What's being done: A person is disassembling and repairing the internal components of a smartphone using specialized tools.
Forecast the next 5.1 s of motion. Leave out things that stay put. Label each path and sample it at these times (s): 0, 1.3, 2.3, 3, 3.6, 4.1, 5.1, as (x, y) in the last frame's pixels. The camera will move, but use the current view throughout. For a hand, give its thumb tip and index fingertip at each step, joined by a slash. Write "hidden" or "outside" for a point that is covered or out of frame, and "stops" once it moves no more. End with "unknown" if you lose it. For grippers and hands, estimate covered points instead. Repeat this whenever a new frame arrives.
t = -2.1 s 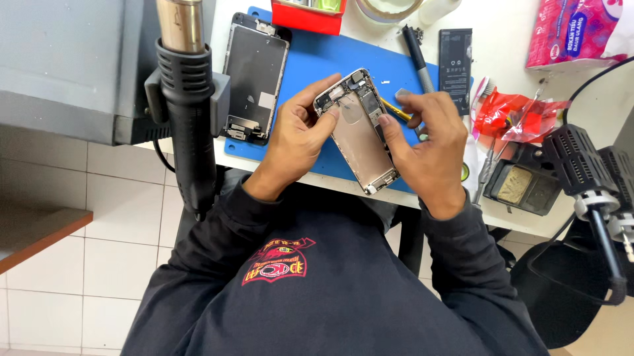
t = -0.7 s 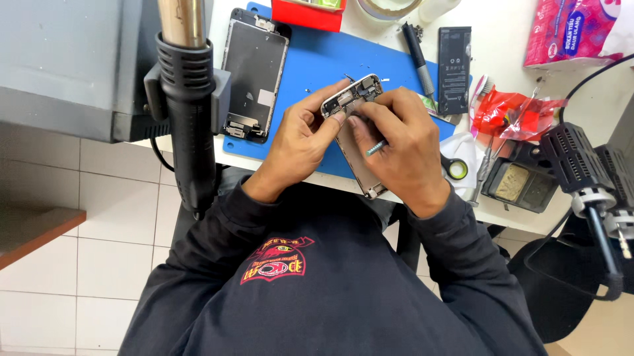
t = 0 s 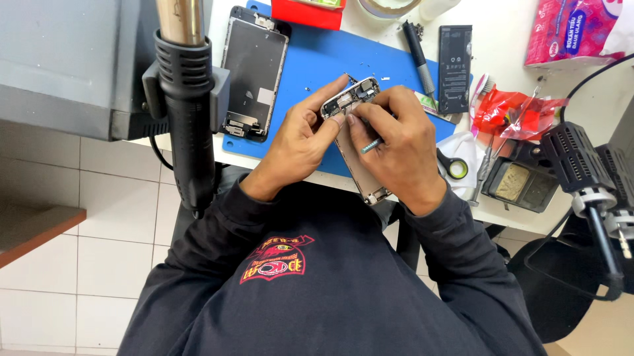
opened smartphone housing: (355, 139) (347, 139) (338, 141) stops
green-handled metal tweezers: (371, 145) (372, 140) (341, 135) (333, 123) (337, 111) (337, 119) (342, 119)
left hand: (334, 124)/(345, 82) (318, 116)/(318, 114) stops
right hand: (355, 110)/(357, 111) (355, 125)/(365, 105) (332, 112)/(341, 116) (330, 112)/(335, 115) (333, 109)/(340, 113) (330, 110)/(340, 117) (339, 109)/(341, 108)

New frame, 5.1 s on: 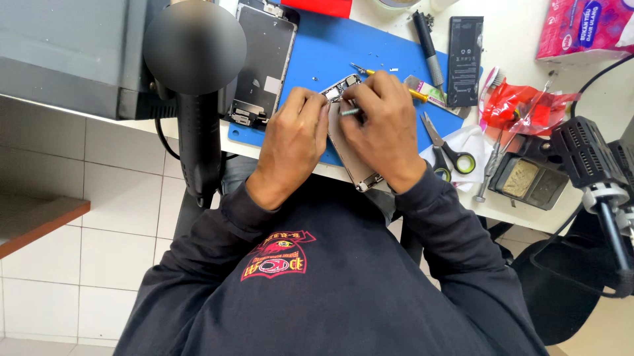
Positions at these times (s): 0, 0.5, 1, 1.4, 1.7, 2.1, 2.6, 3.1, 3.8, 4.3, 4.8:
green-handled metal tweezers: (350, 112) (347, 141) (347, 147) (346, 144) (342, 143) (343, 140) (343, 143) (343, 142) (350, 141) (344, 137) (341, 140)
right hand: (347, 102)/(348, 100) (343, 114)/(338, 105) (342, 121)/(343, 107) stops

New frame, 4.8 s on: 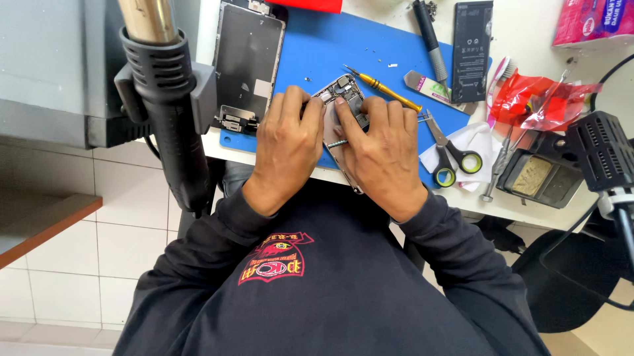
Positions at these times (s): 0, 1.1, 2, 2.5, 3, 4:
opened smartphone housing: (339, 132) (354, 134) stops
green-handled metal tweezers: (338, 143) (437, 121) (380, 144) (378, 139) (375, 140) (372, 142)
left hand: (320, 105)/(318, 107) (317, 108)/(316, 117) (317, 106)/(316, 120) (318, 107)/(318, 116) (318, 107)/(319, 113) (320, 112)/(332, 103)
right hand: (340, 125)/(341, 104) (441, 113)/(402, 82) (357, 134)/(365, 127) (358, 129)/(367, 126) (356, 128)/(362, 127) (356, 130)/(361, 130)

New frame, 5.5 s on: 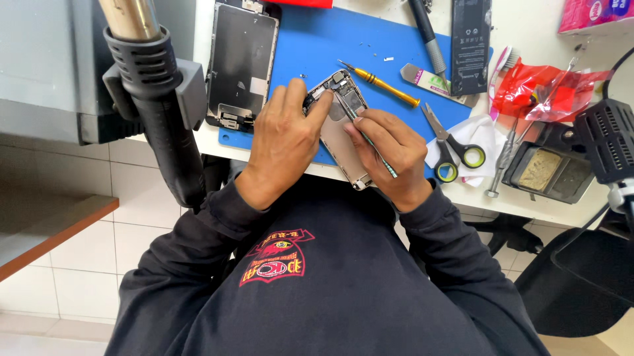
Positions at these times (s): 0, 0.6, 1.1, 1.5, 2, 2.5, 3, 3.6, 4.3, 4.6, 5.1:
green-handled metal tweezers: (367, 136) (366, 137) (366, 136) (367, 137) (377, 140) (380, 137) (382, 138) (375, 135) (370, 137) stops
left hand: (317, 104)/(329, 96) (316, 107)/(330, 97) (316, 106)/(330, 96) (315, 103)/(334, 95) (316, 101)/(335, 93) (314, 107)/(329, 98) (314, 103)/(315, 106) (315, 100)/(315, 108) stops
right hand: (349, 125)/(355, 123) (348, 126)/(355, 124) (349, 124)/(354, 124) (349, 124)/(354, 124) (358, 128)/(367, 125) (360, 124)/(372, 122) (362, 125)/(374, 121) (355, 126)/(366, 123) (353, 127)/(359, 125) stops

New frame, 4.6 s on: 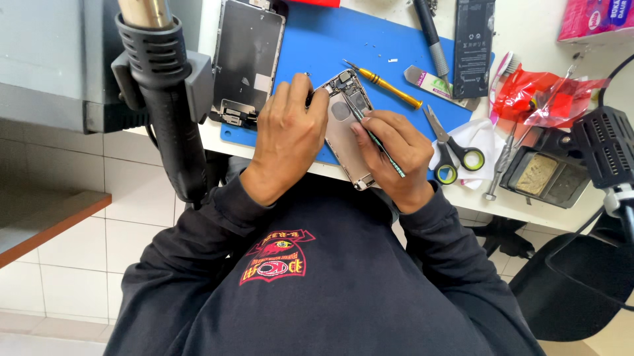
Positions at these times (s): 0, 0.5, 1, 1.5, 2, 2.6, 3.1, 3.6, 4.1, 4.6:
left hand: (319, 98)/(318, 108) (320, 98)/(317, 109) (324, 97)/(318, 108) (324, 96)/(318, 108) (322, 95)/(317, 107) (321, 94)/(317, 107) (322, 97)/(330, 97) (324, 97)/(335, 94) stops

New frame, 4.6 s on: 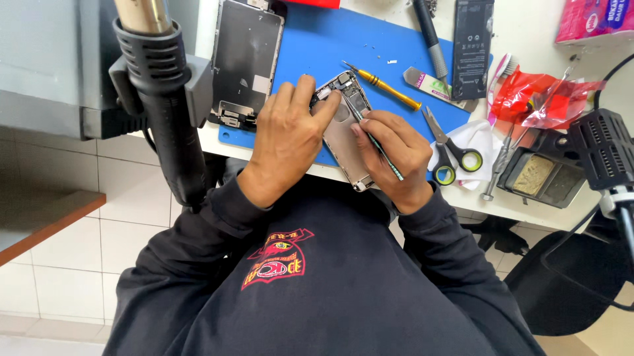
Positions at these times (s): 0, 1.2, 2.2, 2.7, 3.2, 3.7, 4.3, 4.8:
green-handled metal tweezers: (371, 137) (371, 139) (370, 138) (369, 138) (368, 140) (370, 140) (381, 143) (388, 137)
left hand: (321, 99)/(336, 96) (321, 101)/(326, 96) (317, 103)/(320, 105) (318, 102)/(319, 107) (318, 103)/(319, 108) (319, 101)/(337, 95) stops
right hand: (355, 125)/(361, 124) (355, 128)/(360, 126) (354, 127)/(359, 127) (353, 127)/(361, 124) (351, 128)/(356, 126) (353, 128)/(357, 126) (360, 131)/(370, 129) (367, 125)/(382, 123)

